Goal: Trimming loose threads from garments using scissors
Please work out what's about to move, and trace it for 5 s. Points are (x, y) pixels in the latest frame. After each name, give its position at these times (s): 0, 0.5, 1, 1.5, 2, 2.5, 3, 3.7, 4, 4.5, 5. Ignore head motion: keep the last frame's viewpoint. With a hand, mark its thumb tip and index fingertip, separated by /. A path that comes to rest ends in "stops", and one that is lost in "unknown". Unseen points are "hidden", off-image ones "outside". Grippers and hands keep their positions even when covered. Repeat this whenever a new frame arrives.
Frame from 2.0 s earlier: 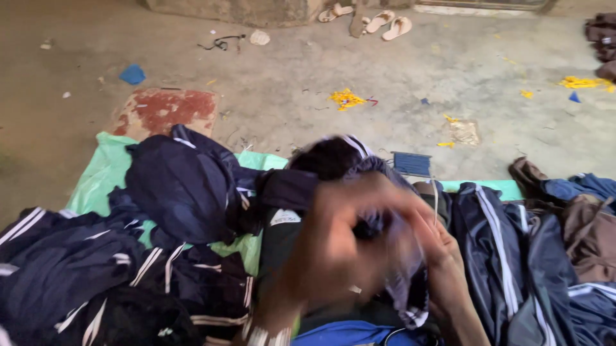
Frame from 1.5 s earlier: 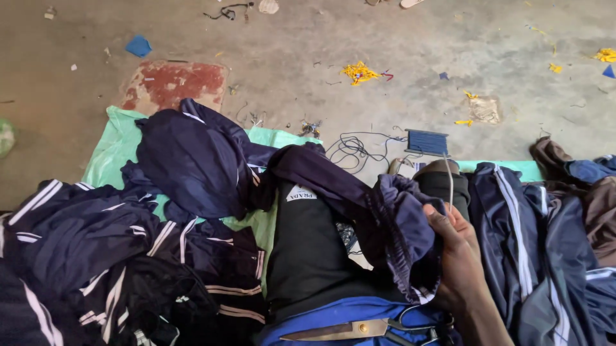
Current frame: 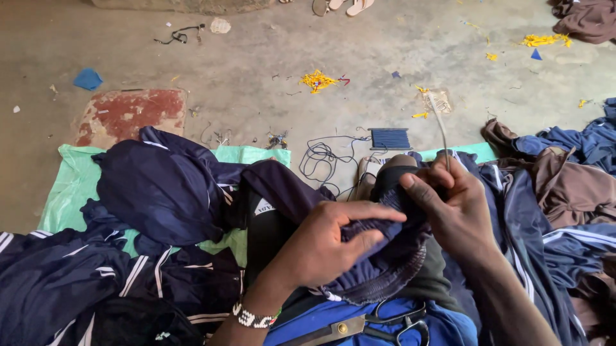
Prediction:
navy track pants with white stripes: (361, 240) (351, 248) (352, 252) (350, 256) (345, 256) (344, 223) (352, 233) (349, 227) (344, 219) (364, 229) (362, 223)
long metal threading needle: (442, 135) (397, 213) (390, 213) (371, 221) hidden hidden hidden hidden hidden hidden hidden
blue drawstring cord: (325, 161) (316, 166) (314, 167) (311, 163) (314, 157) stops
left hand: (374, 243)/(400, 216) (346, 243)/(379, 205) (344, 241)/(374, 203) (356, 241)/(381, 208) (357, 237)/(375, 208) (315, 228)/(339, 204) (339, 226)/(347, 217) (353, 219)/(349, 224) (307, 205)/(293, 237) (357, 209)/(357, 202) (341, 216)/(348, 205)
right hand: (413, 185)/(445, 194) (425, 218)/(459, 242) (422, 212)/(460, 241) (389, 217)/(408, 235) (366, 225)/(366, 202) (365, 203)/(373, 198) (351, 221)/(356, 205) (378, 179)/(355, 204) (432, 198)/(437, 211) (373, 203)/(367, 189) (383, 194)/(380, 188)

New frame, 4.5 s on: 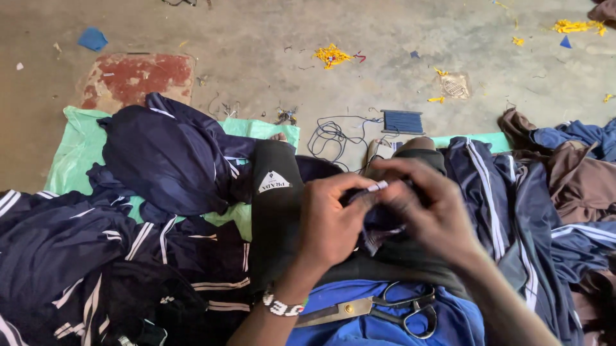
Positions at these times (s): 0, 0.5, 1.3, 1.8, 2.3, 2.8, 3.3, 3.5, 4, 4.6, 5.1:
navy track pants with white stripes: (380, 216) (376, 209) (380, 215) (407, 213) (386, 192) (390, 198) (366, 192) (375, 205) (371, 213) (382, 221) (377, 196)
left hand: (375, 195)/(375, 188) (356, 201)/(364, 190) (385, 197)/(384, 202) (391, 192)/(365, 217) (341, 174)/(351, 184) (386, 175)/(376, 185) (325, 188)/(342, 175) (363, 191)/(367, 185) (344, 206)/(358, 190) (378, 197)/(364, 217) (344, 170)/(357, 191)
right hand: (391, 189)/(385, 175) (400, 181)/(397, 175) (392, 186)/(404, 190) (453, 193)/(453, 202) (456, 168)/(456, 158) (415, 177)/(420, 168) (405, 171)/(410, 171) (389, 177)/(390, 172) (394, 180)/(404, 181) (435, 175)/(395, 206) (413, 190)/(413, 178)

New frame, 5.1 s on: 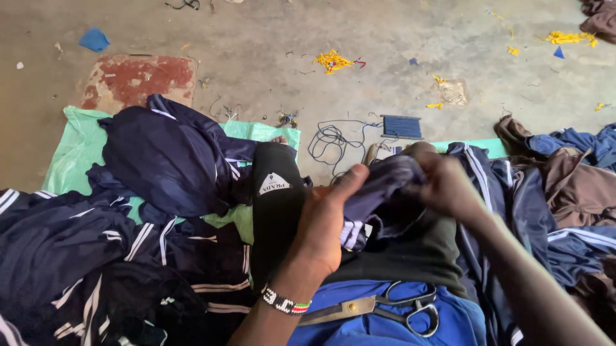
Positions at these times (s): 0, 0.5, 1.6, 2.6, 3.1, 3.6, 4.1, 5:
navy track pants with white stripes: (380, 197) (387, 208) (398, 223) (389, 222) (343, 208) (356, 193) (415, 211) (376, 222)
left hand: (349, 171)/(360, 191) (360, 167)/(341, 207) (388, 215)/(385, 203) (384, 201)/(384, 209) (324, 170)/(321, 170) (273, 171)/(286, 178) (393, 181)/(393, 172) (375, 194)/(370, 202)
right hand: (415, 193)/(416, 180) (422, 226)/(425, 146) (419, 197)/(414, 200) (410, 171)/(388, 194) (459, 189)/(467, 178) (478, 161)/(482, 145) (416, 177)/(434, 171) (372, 205)/(371, 188)

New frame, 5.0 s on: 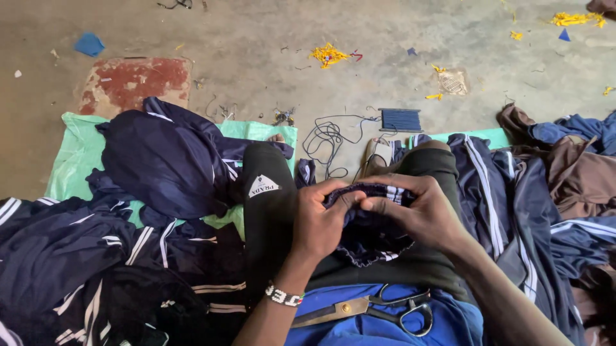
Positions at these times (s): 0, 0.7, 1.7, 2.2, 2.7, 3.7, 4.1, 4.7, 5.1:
navy track pants with white stripes: (371, 226) (370, 218) (377, 233) (328, 204) (364, 223) (347, 219) (278, 205) (374, 219) (378, 222)
blue drawstring cord: (326, 140) (326, 140) (326, 140) (326, 140) (326, 140) (336, 147) (389, 210) (331, 149) (331, 149)
left hand: (368, 197)/(363, 205) (338, 220)/(355, 195) (370, 200)/(372, 207) (358, 180)/(359, 165) (356, 168)/(376, 177) (322, 205)/(337, 211) (211, 183)/(216, 178) (400, 269)/(401, 262) (343, 207)/(356, 200)
right hand: (366, 209)/(365, 191) (376, 195)/(385, 190) (378, 198)/(386, 203) (381, 186)/(366, 177) (386, 173)/(360, 162) (467, 139)/(464, 151) (474, 180)/(468, 193) (393, 211)/(396, 195) (411, 208)/(442, 195)

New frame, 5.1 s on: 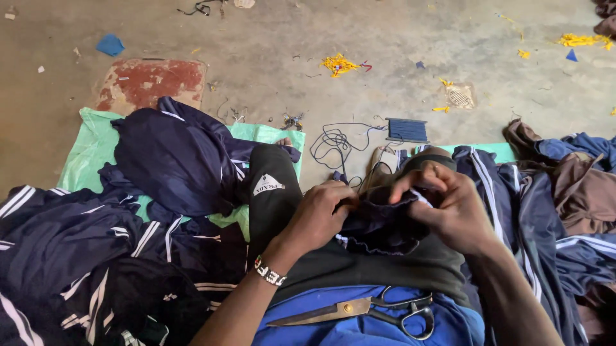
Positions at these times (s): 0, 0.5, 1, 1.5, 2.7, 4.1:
navy track pants with white stripes: (380, 223) (387, 224) (387, 221) (322, 179) (426, 199) (400, 184)
black-handled tailor scissors: (352, 308) (352, 308) (352, 308) (352, 308) (352, 308) (387, 242)
blue drawstring cord: (335, 146) (335, 146) (335, 146) (335, 146) (335, 146) (284, 209)
left hand: (346, 208)/(359, 201) (346, 204)/(347, 200) (341, 193)/(340, 172) (275, 138)/(265, 153) (347, 140)/(371, 161) (266, 222)/(268, 242)
right hand: (413, 210)/(444, 197) (440, 211)/(465, 196) (438, 213)/(469, 204) (374, 189)/(382, 182) (614, 177)/(613, 160) (443, 265)/(411, 243)

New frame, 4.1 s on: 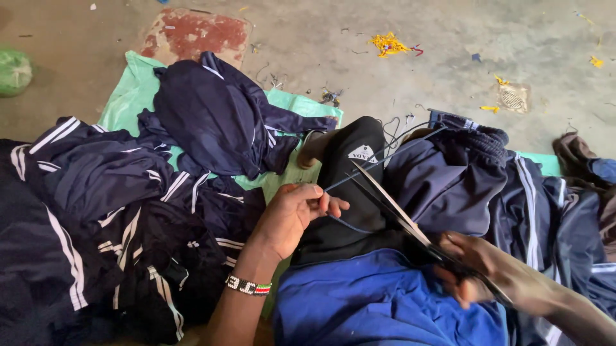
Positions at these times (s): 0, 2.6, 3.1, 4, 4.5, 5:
navy track pants with white stripes: (452, 178) (568, 293) (492, 257) (495, 222) stops
black-handled tailor scissors: (419, 235) (365, 291) stops
long metal threading needle: hidden hidden hidden hidden (382, 167) (398, 174)
blue drawstring cord: (342, 181) hidden hidden (403, 126) (368, 155) (366, 168)
right hand: (490, 266)/(449, 239) outside outside (567, 263)/(558, 271) (403, 148)/(372, 144) (425, 159)/(421, 157)

